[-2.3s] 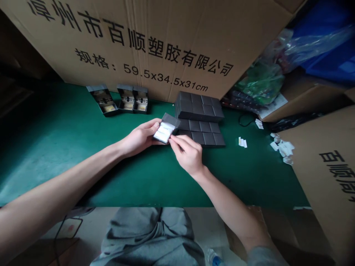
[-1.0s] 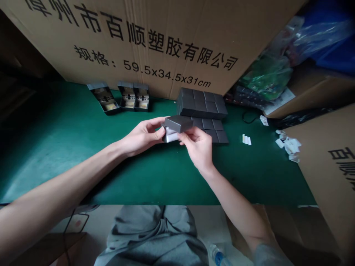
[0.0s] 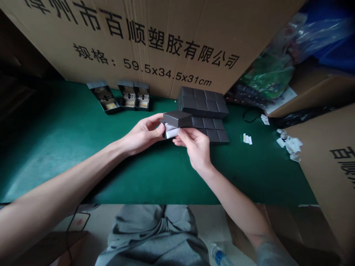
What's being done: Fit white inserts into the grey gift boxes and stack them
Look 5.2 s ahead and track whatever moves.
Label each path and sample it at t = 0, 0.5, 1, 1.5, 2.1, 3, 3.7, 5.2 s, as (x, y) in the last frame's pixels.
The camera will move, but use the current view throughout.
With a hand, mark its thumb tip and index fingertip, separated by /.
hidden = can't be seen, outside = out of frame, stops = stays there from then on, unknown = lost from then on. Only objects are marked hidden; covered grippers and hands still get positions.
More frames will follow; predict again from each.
grey hinged gift box: (176, 123) (176, 125) (169, 124) (178, 127) (178, 127) (175, 132) (175, 123) (168, 128)
left hand: (169, 126)/(175, 119) (169, 128)/(176, 121) (167, 123)/(173, 124) (170, 133)/(172, 121) (170, 131)/(174, 123) (170, 130)/(178, 128) (169, 123)/(174, 121) (174, 132)/(175, 127)
right hand: (178, 128)/(178, 131) (176, 131)/(184, 130) (180, 128)/(181, 130) (181, 130)/(182, 134) (179, 130)/(185, 129) (178, 130)/(179, 132) (179, 130)/(179, 120) (174, 136)/(176, 127)

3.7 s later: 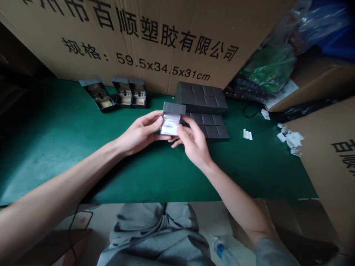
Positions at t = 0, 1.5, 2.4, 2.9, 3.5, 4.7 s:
grey hinged gift box: (172, 120) (165, 125) (153, 109) (154, 109) (155, 110) (170, 119)
white ring cushion insert: (170, 129) (167, 135) (155, 117) (155, 117) (155, 118) (166, 125)
white lid insert: (266, 116) (266, 116) (264, 121) (263, 122) (243, 114) (186, 117)
left hand: (165, 120)/(172, 118) (171, 130)/(173, 124) (157, 111)/(156, 112) (160, 112)/(157, 114) (162, 113)/(157, 114) (168, 128)/(168, 116)
right hand: (176, 127)/(176, 117) (171, 134)/(173, 124) (260, 120)/(264, 116) (258, 122)/(261, 120) (249, 110)/(240, 108) (185, 128)/(186, 121)

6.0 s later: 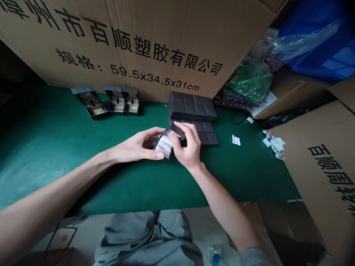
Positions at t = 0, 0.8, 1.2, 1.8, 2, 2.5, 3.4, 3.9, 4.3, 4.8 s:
grey hinged gift box: (169, 140) (169, 143) (168, 144) (169, 140) (167, 142) (165, 140) (159, 142) (159, 143) (159, 144) (159, 148)
white ring cushion insert: (163, 149) (165, 150) (163, 150) (162, 147) (159, 147) (157, 143) (152, 143) (154, 145) (155, 145) hidden
white lid insert: (174, 135) (173, 135) (173, 136) (174, 134) (175, 137) (175, 138) (168, 141) (168, 142) (168, 143) hidden
left hand: (165, 157)/(170, 135) (166, 161)/(170, 137) (165, 159)/(171, 138) (164, 154)/(171, 126) (160, 150)/(171, 129) (152, 135)/(164, 145) (154, 135)/(160, 153) (158, 139)/(158, 151) (159, 139)/(158, 150) (164, 147)/(160, 152)
right hand: (173, 133)/(174, 124) (174, 134)/(171, 126) (176, 135)/(171, 124) (193, 127)/(181, 130) (185, 127)/(175, 136) (179, 129)/(168, 132) (171, 134)/(162, 137) (168, 136)/(162, 138) (167, 138)/(162, 138) (160, 144)/(159, 141)

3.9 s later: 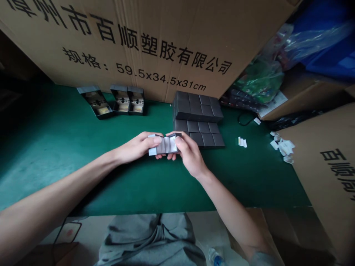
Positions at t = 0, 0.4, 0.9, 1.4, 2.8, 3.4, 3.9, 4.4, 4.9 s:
grey hinged gift box: (165, 144) (165, 145) (164, 149) (166, 148) (184, 121) stops
left hand: (164, 140)/(163, 152) (165, 141)/(163, 152) (171, 148)/(165, 153) (166, 154)/(161, 150) (174, 148)/(177, 142) (175, 151)/(179, 144) (175, 153)/(179, 145) (174, 153)/(179, 146) (169, 129)/(173, 127)
right hand: (174, 137)/(167, 139) (173, 139)/(168, 139) (166, 145)/(165, 142) (166, 147)/(169, 133) (188, 132)/(182, 125) (184, 132)/(181, 122) (186, 128)/(181, 123) stops

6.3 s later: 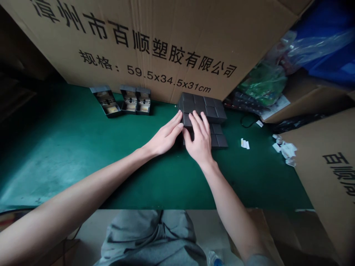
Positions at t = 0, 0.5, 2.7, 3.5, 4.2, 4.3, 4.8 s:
grey hinged gift box: (143, 101) (143, 101) hidden (152, 109) (155, 114) stops
pair of white fabric inserts: (290, 149) (290, 149) (290, 149) (290, 149) (290, 149) (290, 149) (249, 149)
right hand: (185, 129)/(187, 114) (189, 128)/(188, 118) (155, 120)/(143, 115) (212, 143)/(210, 131) (267, 145)/(272, 143) (267, 145)/(272, 143) (248, 150)/(247, 149)

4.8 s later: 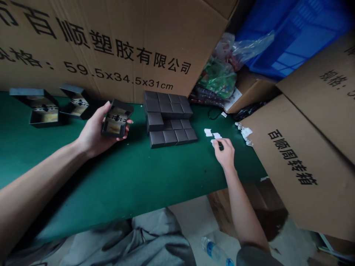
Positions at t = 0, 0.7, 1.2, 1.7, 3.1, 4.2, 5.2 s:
grey hinged gift box: (116, 120) (117, 121) (117, 122) (117, 121) (121, 120) (136, 127) (135, 129)
white fabric hinge strip: hidden hidden hidden hidden (217, 148) (135, 134) (134, 133)
bunch of white fabric inserts: (247, 136) (244, 132) (239, 130) (221, 139) (210, 140) stops
left hand: (110, 103)/(128, 114) (110, 104)/(127, 115) (112, 104)/(127, 116) (114, 103)/(129, 114) (114, 102)/(132, 116) (135, 125)/(144, 134) (143, 138)/(139, 133)
right hand: (216, 141)/(216, 140) (239, 134)/(249, 130) (237, 133)/(244, 129) (222, 143)/(228, 136) (225, 145)/(219, 147) (145, 148)/(134, 137) (145, 147)/(138, 140)

